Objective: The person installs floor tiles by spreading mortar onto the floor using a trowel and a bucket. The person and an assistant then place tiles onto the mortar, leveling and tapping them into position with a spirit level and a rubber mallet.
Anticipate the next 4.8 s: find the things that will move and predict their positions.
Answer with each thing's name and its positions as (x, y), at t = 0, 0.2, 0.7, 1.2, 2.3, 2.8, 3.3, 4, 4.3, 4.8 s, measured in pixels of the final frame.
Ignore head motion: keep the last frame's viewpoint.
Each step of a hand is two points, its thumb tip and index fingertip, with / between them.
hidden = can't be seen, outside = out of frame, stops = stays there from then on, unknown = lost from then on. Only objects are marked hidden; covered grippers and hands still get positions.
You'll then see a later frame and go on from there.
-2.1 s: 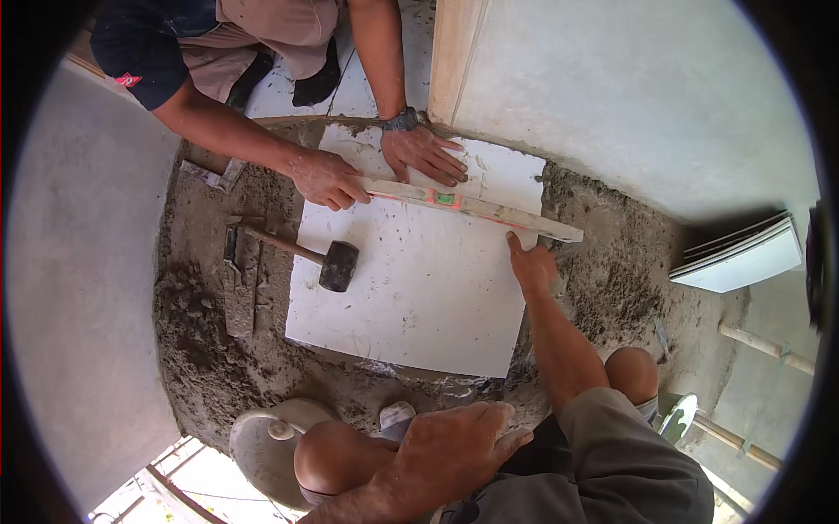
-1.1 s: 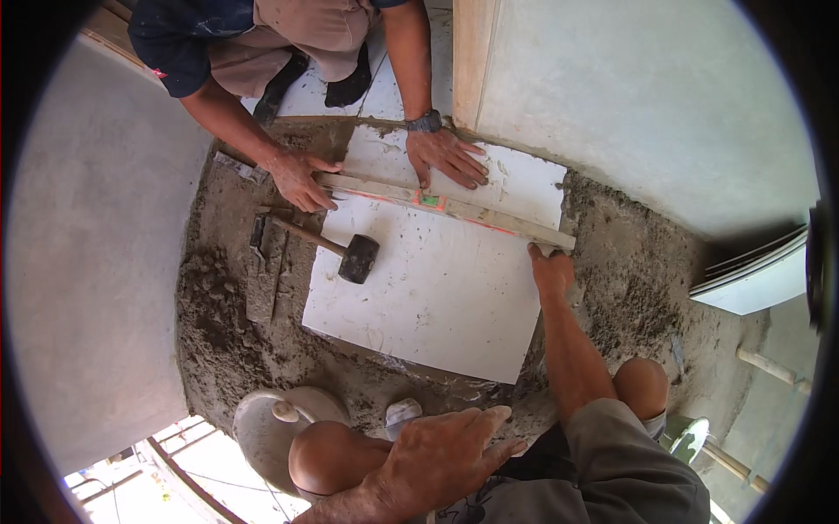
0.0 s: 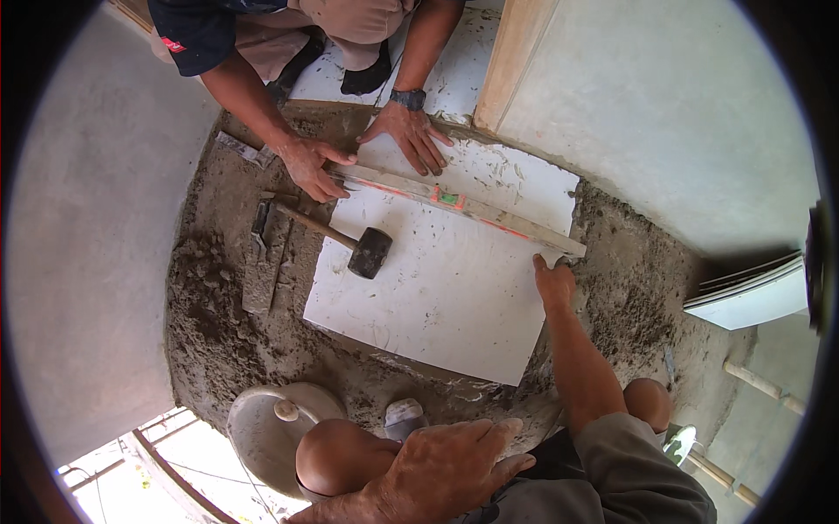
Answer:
left hand: (529, 461)/(512, 424) (515, 463)/(499, 436) (538, 472)/(506, 448) (549, 445)/(530, 412) (598, 439)/(578, 416) (590, 450)/(566, 432) (586, 441)/(559, 434) (577, 432)/(556, 420) (581, 429)/(556, 419) (592, 419)/(576, 404)
right hand: (538, 260)/(554, 273) (538, 257)/(558, 271) (537, 259)/(554, 271) (541, 259)/(555, 269) (551, 303)/(548, 287) (603, 282)/(603, 278) (567, 192)/(566, 181) (566, 237)/(566, 220) (574, 290)/(571, 276) (626, 265)/(624, 258)

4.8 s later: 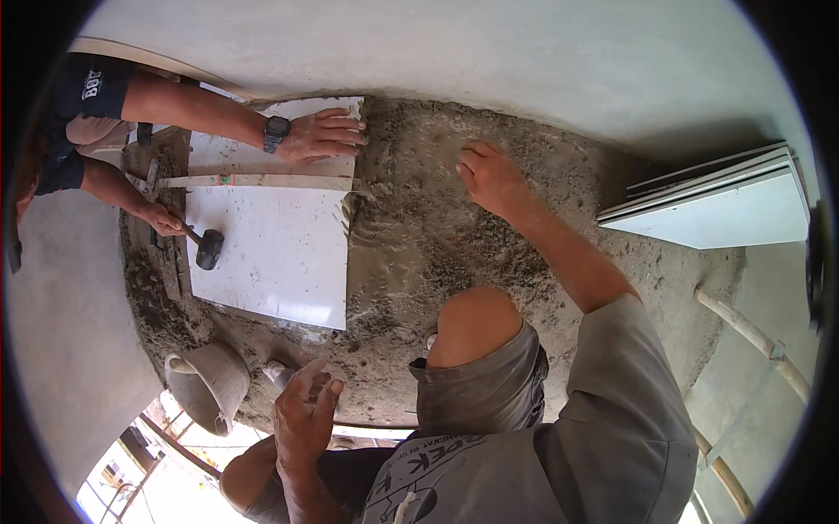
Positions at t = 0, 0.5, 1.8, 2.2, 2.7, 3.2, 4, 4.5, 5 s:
left hand: (337, 383)/(322, 363) (328, 343)/(328, 334) (375, 338)/(373, 317) (380, 341)/(377, 321) (382, 338)/(377, 318) (375, 353)/(371, 332) (381, 346)/(378, 327) (384, 327)/(362, 329) (366, 269)/(352, 213)
right hand: (470, 176)/(470, 168) (534, 294)/(542, 282) (604, 334)/(605, 332) (589, 388)/(591, 388) (607, 382)/(605, 379) (521, 365)/(527, 359) (551, 373)/(550, 370) (604, 323)/(623, 304) (574, 351)/(589, 337)

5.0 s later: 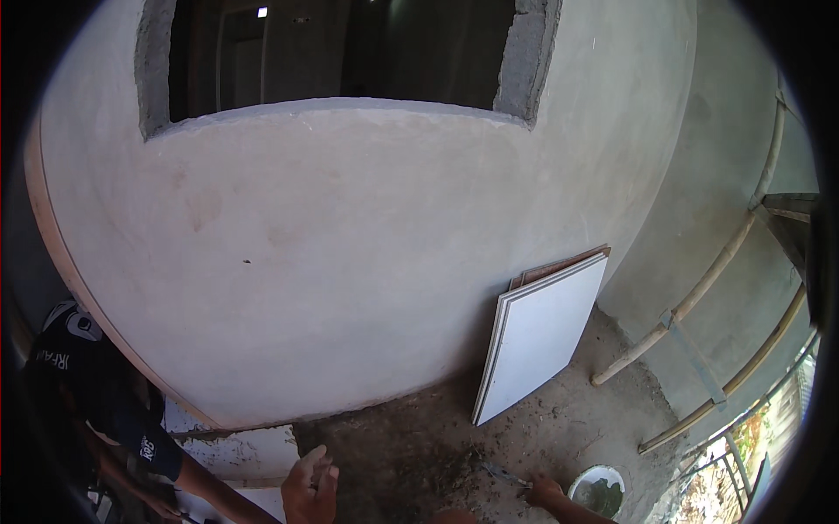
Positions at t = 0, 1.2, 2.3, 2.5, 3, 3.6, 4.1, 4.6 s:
left hand: (336, 469)/(324, 457) (373, 122)/(338, 119) (355, 141)/(327, 144) (356, 138)/(331, 145) (354, 149)/(327, 155) (375, 138)/(350, 147) (399, 136)/(364, 132) (410, 439)/(406, 474)
right hand: (525, 494)/(530, 480) (553, 462)/(555, 471) (674, 401)/(669, 420) (661, 457)/(657, 475) (684, 453)/(681, 469) (674, 399)/(674, 409) (664, 304)/(659, 305) (646, 295)/(646, 299)

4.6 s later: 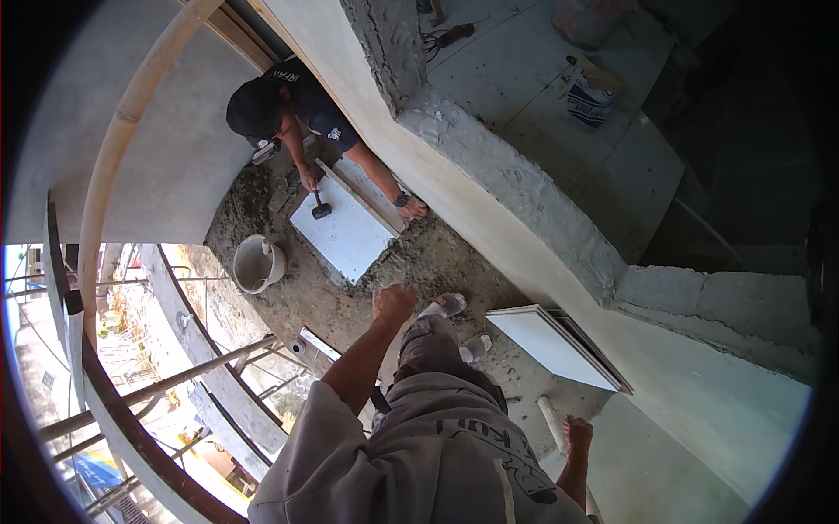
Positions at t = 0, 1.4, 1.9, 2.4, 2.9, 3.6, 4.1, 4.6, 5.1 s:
stack of white tiles: (551, 345) (551, 345) (551, 345) (551, 345) (551, 345) (543, 331) (542, 332) (532, 340) (544, 350)
left hand: (417, 289)/(405, 294) (439, 310)/(426, 306) (427, 311)/(417, 311) (413, 322)/(404, 320) (452, 297)/(444, 294) (513, 305)/(523, 284) (507, 302)/(515, 283) (503, 326)/(510, 303) (536, 325)/(522, 315)
right hand: (569, 420)/(568, 421) (593, 414)/(592, 412) (603, 398)/(602, 397) (596, 399)/(595, 405) (578, 429)/(578, 430) (580, 371)/(591, 362) (581, 365)/(588, 355) (592, 377)/(594, 379) (593, 386)/(592, 388)

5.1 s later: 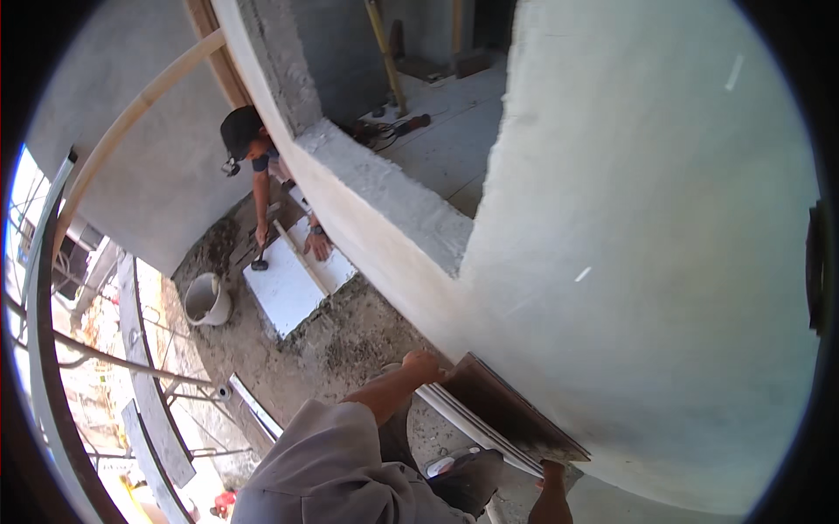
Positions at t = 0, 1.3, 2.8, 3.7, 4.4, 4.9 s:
stack of white tiles: (482, 430) (463, 450) (409, 449) (412, 447) (412, 452) (414, 446)
left hand: (447, 380)/(432, 371) (405, 409)/(405, 410) (310, 432)/(307, 437) stops
right hand: (543, 463)/(543, 466) (492, 469)/(498, 471) (498, 464)/(506, 463) (512, 459)/(514, 454) stops

